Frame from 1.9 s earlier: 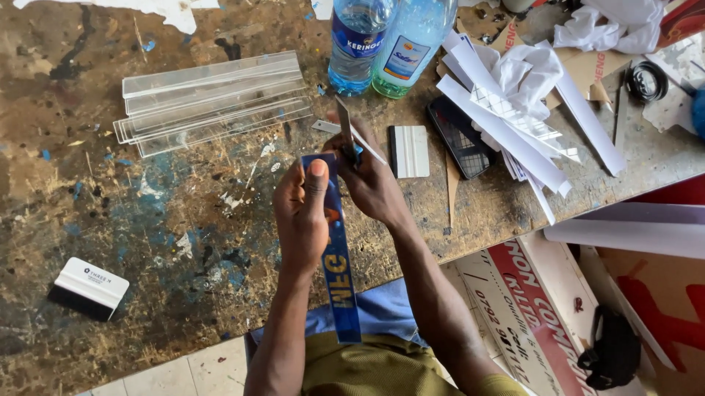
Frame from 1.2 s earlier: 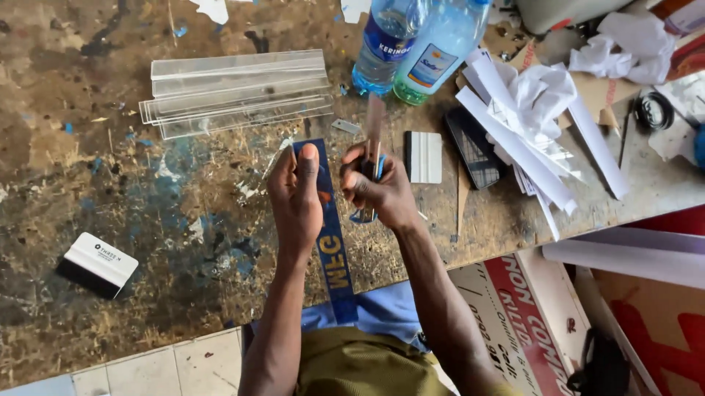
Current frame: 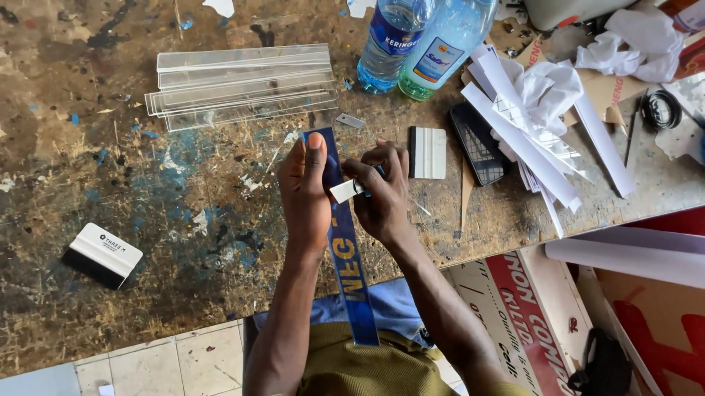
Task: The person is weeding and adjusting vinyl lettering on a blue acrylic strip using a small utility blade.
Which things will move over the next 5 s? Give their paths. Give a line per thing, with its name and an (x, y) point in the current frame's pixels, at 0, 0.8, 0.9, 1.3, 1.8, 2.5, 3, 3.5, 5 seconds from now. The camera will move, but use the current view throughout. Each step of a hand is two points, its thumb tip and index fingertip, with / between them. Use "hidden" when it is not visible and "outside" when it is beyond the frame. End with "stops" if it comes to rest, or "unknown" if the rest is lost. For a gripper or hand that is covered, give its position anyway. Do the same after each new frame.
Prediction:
blue acrylic strip with gold lettering: (343, 236) (348, 240) (349, 242) (359, 242) (359, 241) (359, 239) (363, 245) (364, 243) (352, 230)
blue-handled utility knife: (362, 184) (371, 175) (373, 174) (381, 165) (377, 171) (374, 169) (379, 158) (377, 164) (400, 146)
left hand: (314, 139)/(331, 163) (328, 145)/(343, 175) (334, 145)/(346, 177) (348, 145)/(364, 175) (343, 145)/(364, 170) (349, 144)/(363, 173) (357, 153)/(366, 183) (355, 150)/(368, 176) (362, 146)/(364, 176)
right hand: (366, 181)/(341, 167) (376, 169)/(347, 162) (378, 167)/(349, 160) (390, 162)/(357, 148) (370, 159)/(358, 154) (356, 157)/(359, 151) (358, 147)/(357, 132) (356, 152)/(360, 137) (376, 140)/(371, 140)

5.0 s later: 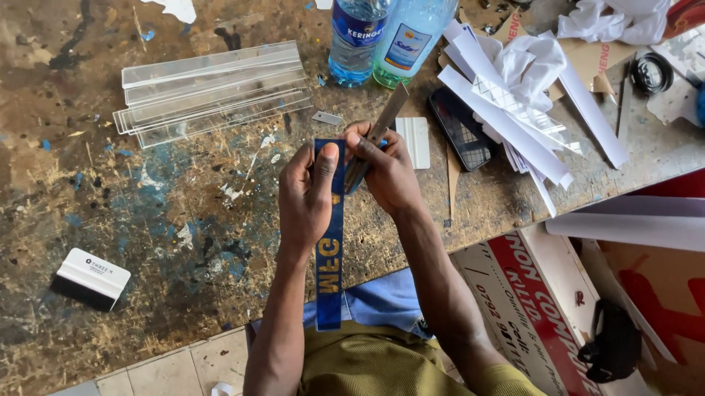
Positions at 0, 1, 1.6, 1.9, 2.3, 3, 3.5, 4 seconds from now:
blue acrylic strip with gold lettering: (329, 234) (324, 238) (318, 215) (315, 205) (292, 187) (283, 170) (286, 168) (318, 201)
blue-handled utility knife: (374, 141) (375, 146) (376, 188) (363, 193) (357, 204) (352, 186) (340, 187) (336, 195)
left hand: (330, 147)/(337, 177) (318, 150)/(327, 178) (296, 131)/(303, 165) (281, 115)/(298, 144) (199, 131)/(247, 110) (250, 130)/(270, 148) (259, 191)/(286, 169) (301, 205)/(311, 211)
right hand: (349, 138)/(345, 137) (350, 131)/(354, 144) (339, 180)/(333, 162) (328, 193)/(322, 184) (321, 220)/(322, 209) (328, 198)/(331, 160) (298, 191)/(304, 187) (314, 167)/(300, 171)

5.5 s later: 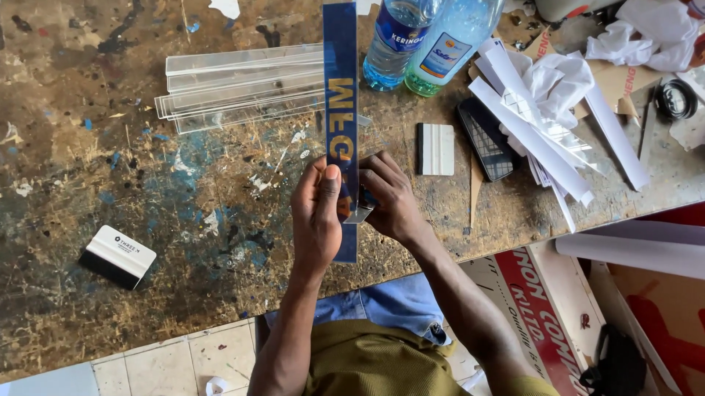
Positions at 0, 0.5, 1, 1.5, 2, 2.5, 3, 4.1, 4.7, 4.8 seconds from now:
blue acrylic strip with gold lettering: (343, 134) (350, 136) (344, 142) (339, 141) (340, 142) (365, 147) (363, 142) (341, 132) (334, 126) (334, 123)
blue-handled utility knife: (366, 205) (374, 207) (375, 207) (372, 210) (372, 210) (389, 197) (405, 196) (388, 182) (376, 206) (370, 203)
left hand: (329, 171)/(347, 169) (339, 170)/(357, 166) (339, 173)/(352, 165) (334, 175)/(343, 166) (339, 175)/(335, 151) (366, 181)/(354, 153) (367, 174)/(351, 140) (337, 158)/(325, 134) (333, 161)/(318, 131) (333, 163)/(317, 131)
right hand: (346, 186)/(350, 185) (348, 194)/(356, 190) (346, 197)/(357, 185) (353, 194)/(353, 177) (354, 193)/(355, 176) (376, 191)/(367, 165) (382, 172)/(386, 147) (389, 191)/(373, 181) (362, 208)/(370, 188) (357, 214)/(368, 187)

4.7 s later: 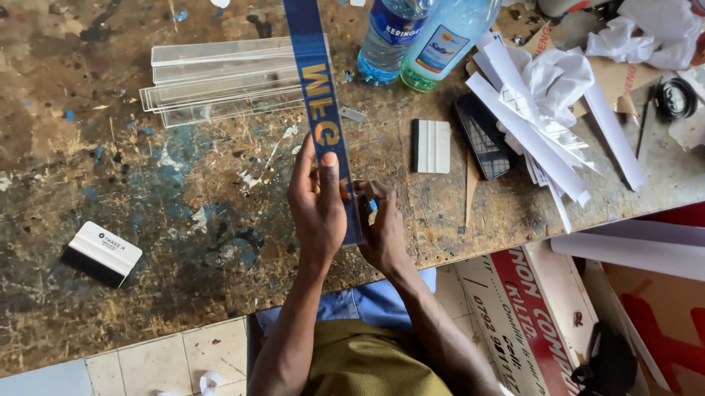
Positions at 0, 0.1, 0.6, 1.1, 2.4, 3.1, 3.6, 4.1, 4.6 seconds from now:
blue acrylic strip with gold lettering: (326, 121) (326, 118) (326, 121) (324, 120) (317, 120) (332, 115) (341, 123) (324, 175) (344, 212)
blue-handled utility knife: (370, 205) (364, 201) (360, 197) (362, 200) (372, 200) (397, 156) (405, 162) (375, 199) (383, 167)
left hand: (325, 158)/(310, 127) (325, 160)/(308, 126) (328, 162)/(304, 126) (326, 161)/(300, 120) (328, 166)/(300, 125) (335, 171)/(310, 132) (340, 178)/(326, 143) (311, 129)/(324, 127) (336, 144)/(348, 135)
right hand: (356, 206)/(364, 186) (351, 211)/(362, 185) (342, 213)/(352, 178) (343, 214)/(354, 185) (350, 207)/(348, 186) (352, 176)/(371, 161) (370, 179)/(378, 161) (355, 227)/(362, 199) (381, 170)/(372, 159)

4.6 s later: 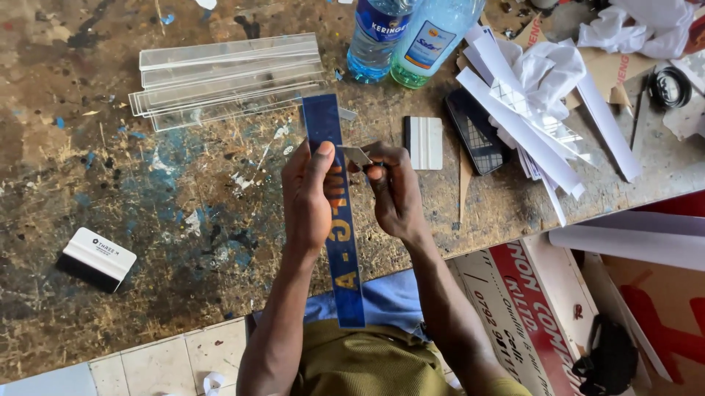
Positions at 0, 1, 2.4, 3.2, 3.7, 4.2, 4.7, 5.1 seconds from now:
blue acrylic strip with gold lettering: (336, 211) (357, 224) (335, 195) (328, 182) (327, 173) (325, 171) (322, 166) (325, 163)
blue-handled utility knife: (372, 166) (372, 165) (349, 190) (357, 224) (375, 211) (386, 217) stops
left hand: (325, 144)/(338, 134) (352, 149)/(369, 155) (315, 115)/(331, 140) (304, 111)/(321, 126) (302, 107)/(319, 126) (298, 110)/(314, 133) (299, 112)/(309, 135) (307, 112)/(315, 136)
right hand: (370, 169)/(362, 158) (387, 157)/(370, 175) (357, 180)/(348, 204) (362, 212)/(354, 231) (357, 220)/(350, 202) (369, 214)/(357, 213) (360, 216)/(353, 199) (357, 213)/(354, 211)

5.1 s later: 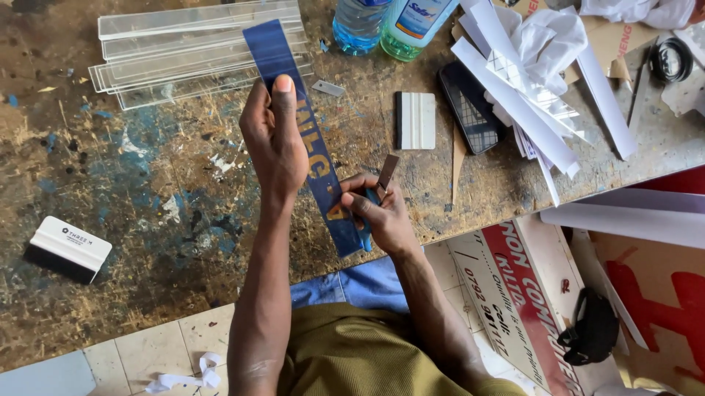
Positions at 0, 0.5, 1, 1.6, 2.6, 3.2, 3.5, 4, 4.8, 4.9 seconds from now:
blue acrylic strip with gold lettering: (307, 142) (333, 106) (346, 121) (328, 109) (333, 126) (314, 115) (310, 114) (328, 120) (315, 119) (317, 119)
blue-handled utility knife: (376, 198) (389, 179) (389, 142) (374, 158) (357, 169) (346, 183) (344, 202) (357, 166) (346, 184) (348, 183)
left hand: (283, 84)/(294, 112) (342, 143)/(346, 158) (359, 137)/(374, 141) (333, 128)/(342, 153) (338, 132)/(352, 157) (315, 127)/(329, 129) (312, 130)/(325, 133) (341, 136)/(350, 163) (323, 132)/(337, 136) (325, 132)/(338, 143)
right hand: (344, 196)/(341, 194) (357, 165)/(358, 144) (356, 152)/(374, 127) (395, 143)/(358, 170) (367, 149)/(341, 193) (354, 166)/(337, 206) (348, 185)/(335, 227) (364, 139)/(342, 181) (355, 168)/(335, 209) (356, 171)/(337, 211)

